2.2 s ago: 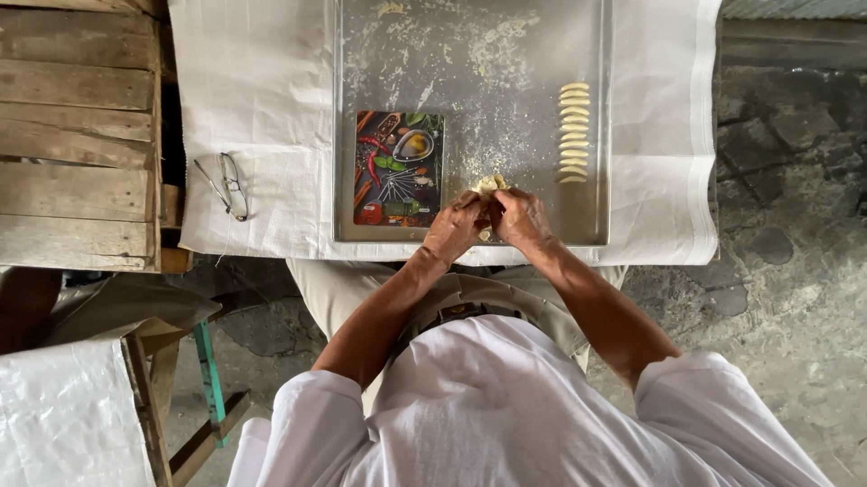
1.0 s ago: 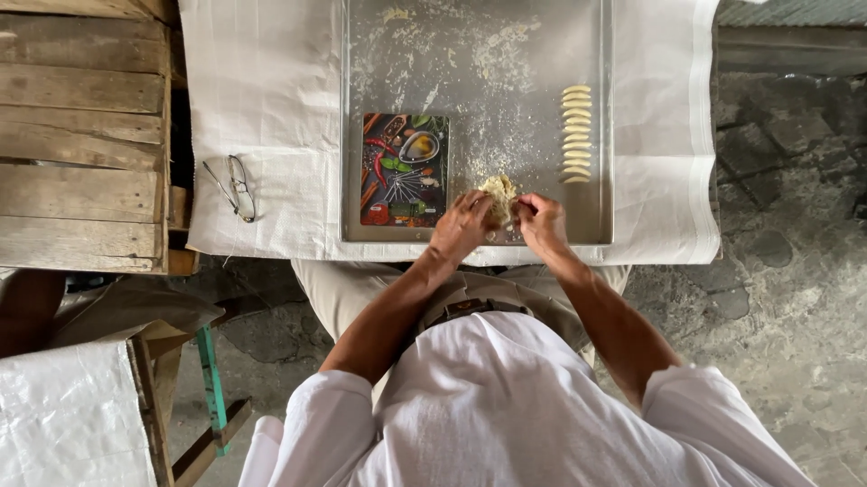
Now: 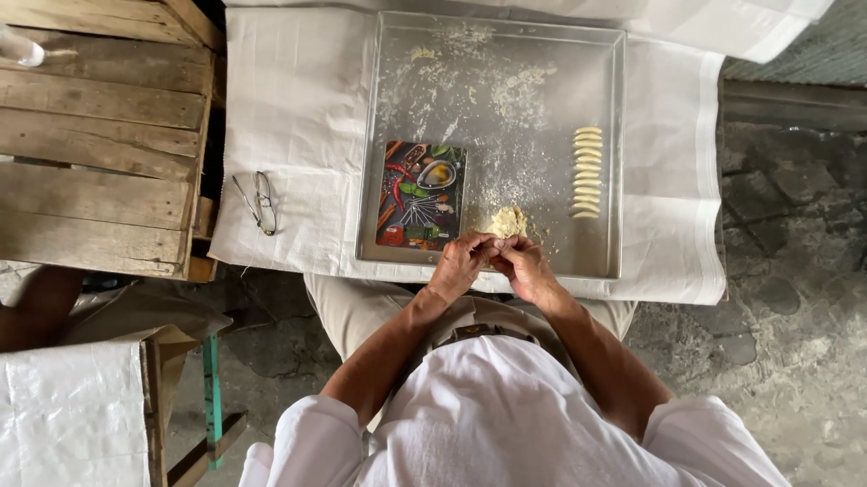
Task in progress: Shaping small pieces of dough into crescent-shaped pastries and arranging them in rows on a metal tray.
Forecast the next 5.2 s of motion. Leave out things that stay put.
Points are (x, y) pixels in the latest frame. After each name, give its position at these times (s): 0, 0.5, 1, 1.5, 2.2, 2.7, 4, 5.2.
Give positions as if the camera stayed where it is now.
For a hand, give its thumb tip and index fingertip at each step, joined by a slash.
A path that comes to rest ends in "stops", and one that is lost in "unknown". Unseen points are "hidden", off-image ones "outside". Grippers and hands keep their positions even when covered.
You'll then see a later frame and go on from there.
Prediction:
small piece of pale dough: (496, 243) (459, 216) (423, 190) (423, 190) (423, 190) (426, 188) hidden (511, 259)
left hand: (496, 245)/(496, 229) (482, 249)/(483, 247) (395, 188)/(392, 179) (377, 199)/(367, 180) (381, 199)/(372, 182) (431, 194)/(426, 185) (488, 233)/(496, 239) (494, 247)/(485, 269)
right hand: (493, 238)/(498, 246) (518, 253)/(516, 263) (516, 245)/(519, 258) (518, 246)/(516, 252) (518, 246)/(516, 253) (518, 247)/(517, 257) (498, 237)/(490, 229) (499, 264)/(490, 262)

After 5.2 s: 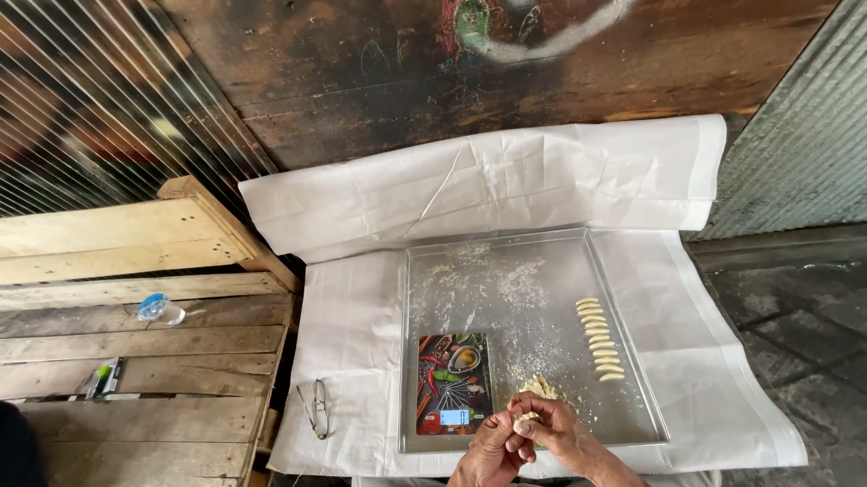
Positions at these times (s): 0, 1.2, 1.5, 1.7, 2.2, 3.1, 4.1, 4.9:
small piece of pale dough: (526, 419) (518, 399) (504, 410) (512, 415) (512, 405) (510, 401) (510, 406) (526, 406)
left hand: (512, 412)/(510, 437) (506, 411)/(516, 422) (496, 408)/(503, 410) (505, 413)/(507, 414) (512, 409)/(520, 405) (509, 403)/(510, 403) (499, 403)/(501, 404) (514, 426)/(518, 408)
right hand: (513, 424)/(508, 425) (515, 411)/(520, 417) (511, 416)/(500, 405) (514, 418)/(507, 405) (513, 413)/(510, 398) (518, 401)/(511, 408) (507, 407)/(500, 413) (513, 414)/(517, 403)

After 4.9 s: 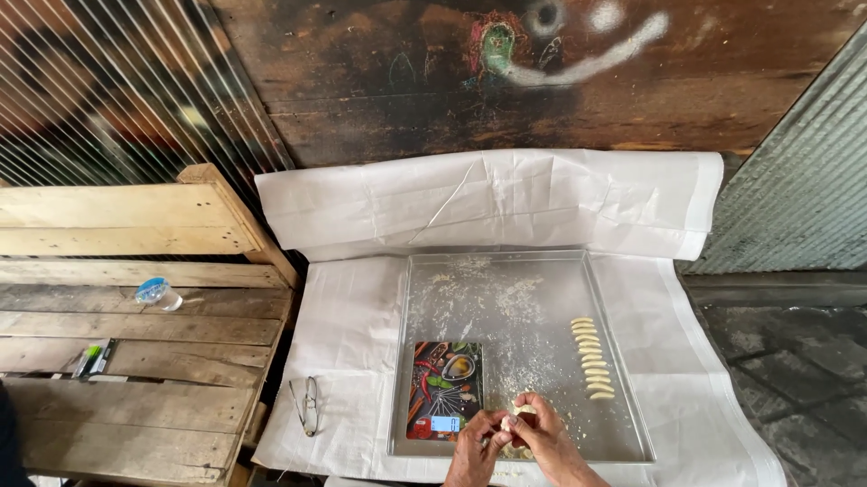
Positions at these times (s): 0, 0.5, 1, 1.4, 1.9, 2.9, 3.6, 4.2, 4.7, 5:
small piece of pale dough: (523, 411) (528, 432) (518, 415) (510, 398) (511, 384) (516, 411) (510, 397) (512, 406) (523, 398) (492, 404)
left hand: (510, 430)/(514, 414) (525, 445)/(524, 427) (510, 430)/(511, 420) (504, 410)/(506, 397) (510, 382)/(507, 383) (516, 424)/(505, 410) (508, 392)/(506, 394) (512, 410)/(512, 403) (519, 410)/(521, 396) (486, 403)/(497, 403)
right hand: (509, 420)/(513, 410) (521, 441)/(519, 429) (504, 424)/(507, 416) (498, 402)/(502, 400) (509, 386)/(509, 389) (508, 407)/(512, 413) (517, 394)/(514, 391) (523, 404)/(518, 399) (519, 399)/(525, 391) (505, 422)/(505, 420)

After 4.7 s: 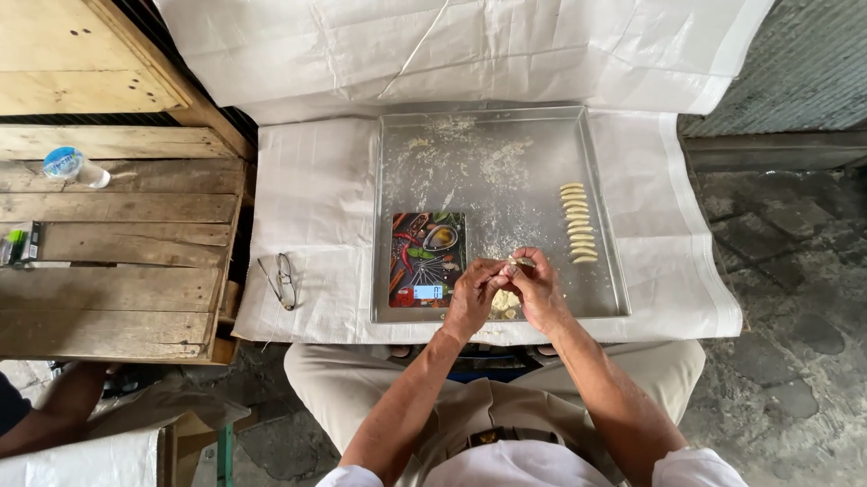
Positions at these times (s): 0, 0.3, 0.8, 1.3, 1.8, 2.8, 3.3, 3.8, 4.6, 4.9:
small piece of pale dough: (511, 265) (478, 272) (476, 276) (505, 292) (515, 284) (518, 287) (510, 291) (516, 297) (519, 313) (526, 311)
large metal baking tray: (493, 210) (493, 210) (492, 224) (491, 232) stops
left hand: (508, 276)/(510, 263) (473, 271)/(483, 271) (472, 280)/(481, 268) (503, 299)/(502, 290) (515, 287)/(518, 275) (513, 290)/(513, 276) (507, 290)/(516, 291) (509, 293)/(514, 312) (511, 303)/(520, 309) (519, 303)/(527, 319)
right hand: (507, 266)/(513, 258) (490, 288)/(491, 286) (476, 347)/(479, 341) (505, 297)/(503, 288) (517, 282)/(524, 294) (521, 285)/(520, 279) (518, 289)/(514, 288) (519, 305)/(514, 287) (524, 310)/(524, 307) (519, 310)/(513, 309)

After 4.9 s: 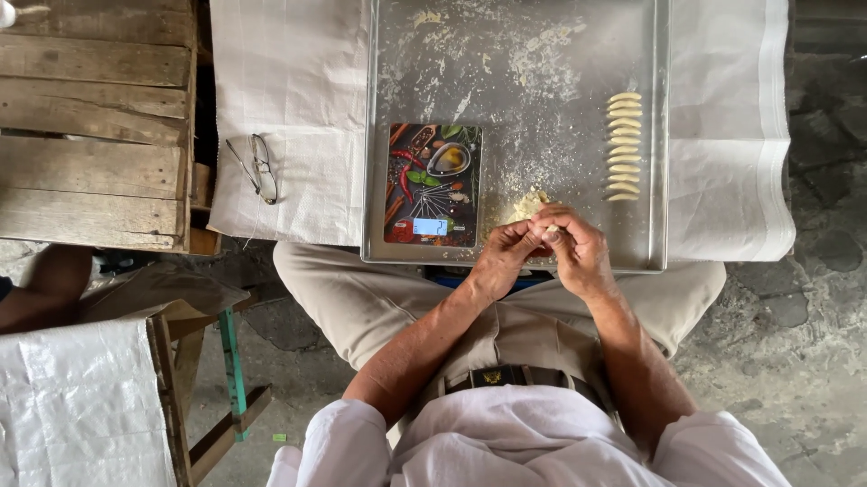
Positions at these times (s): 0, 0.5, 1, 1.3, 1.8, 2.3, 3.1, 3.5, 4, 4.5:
small piece of pale dough: (551, 230) (540, 227) (538, 233) (541, 222) (546, 224) (552, 228) (549, 225) (551, 232) (549, 237) (568, 216)
left hand: (546, 222)/(552, 240) (532, 214)/(541, 224) (534, 218)/(542, 227) (537, 217)/(549, 223) (550, 227)/(547, 220) (546, 224)/(551, 225) (549, 226)/(551, 239) (546, 224)/(552, 231) (543, 221)/(550, 245) (538, 238)/(533, 252)
right hand: (543, 228)/(535, 225) (547, 225)/(532, 212) (533, 235)/(534, 219) (546, 211)/(538, 213) (548, 222)/(545, 215) (565, 220)/(558, 225) (557, 223)/(554, 220) (540, 238)/(545, 218) (546, 235)/(552, 231) (568, 217)/(558, 208)

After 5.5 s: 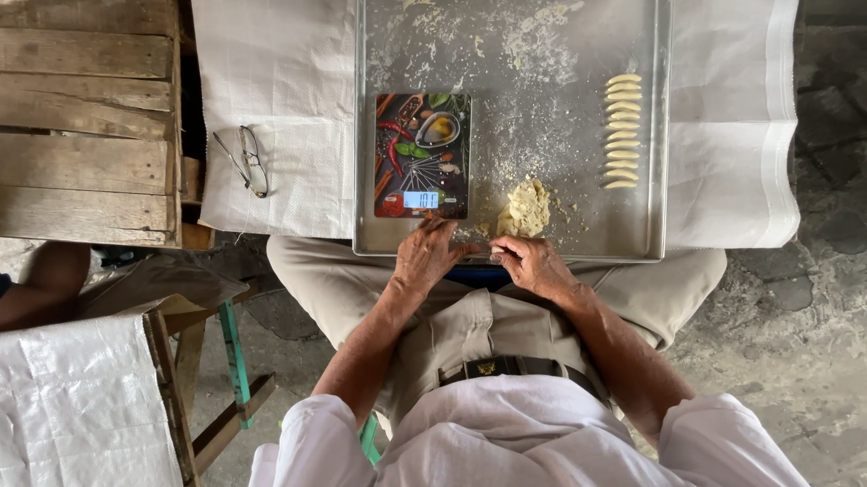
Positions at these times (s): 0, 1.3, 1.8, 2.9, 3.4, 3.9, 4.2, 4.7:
small piece of pale dough: hidden (546, 217) (542, 213) (536, 221) (545, 227) (526, 212) stops
left hand: (478, 245)/(454, 225) (542, 214)/(555, 227) (548, 219)/(547, 218) (528, 220)/(537, 221) (542, 224)/(547, 237) (517, 207)/(521, 226) (527, 216)/(528, 210) (516, 210)/(522, 207)
right hand: (494, 257)/(492, 248) (556, 218)/(543, 212) (553, 210)/(546, 213) (535, 222)/(544, 207) (557, 211)/(540, 221) (523, 221)/(530, 201) (532, 214)/(528, 224) (526, 212)/(523, 216)

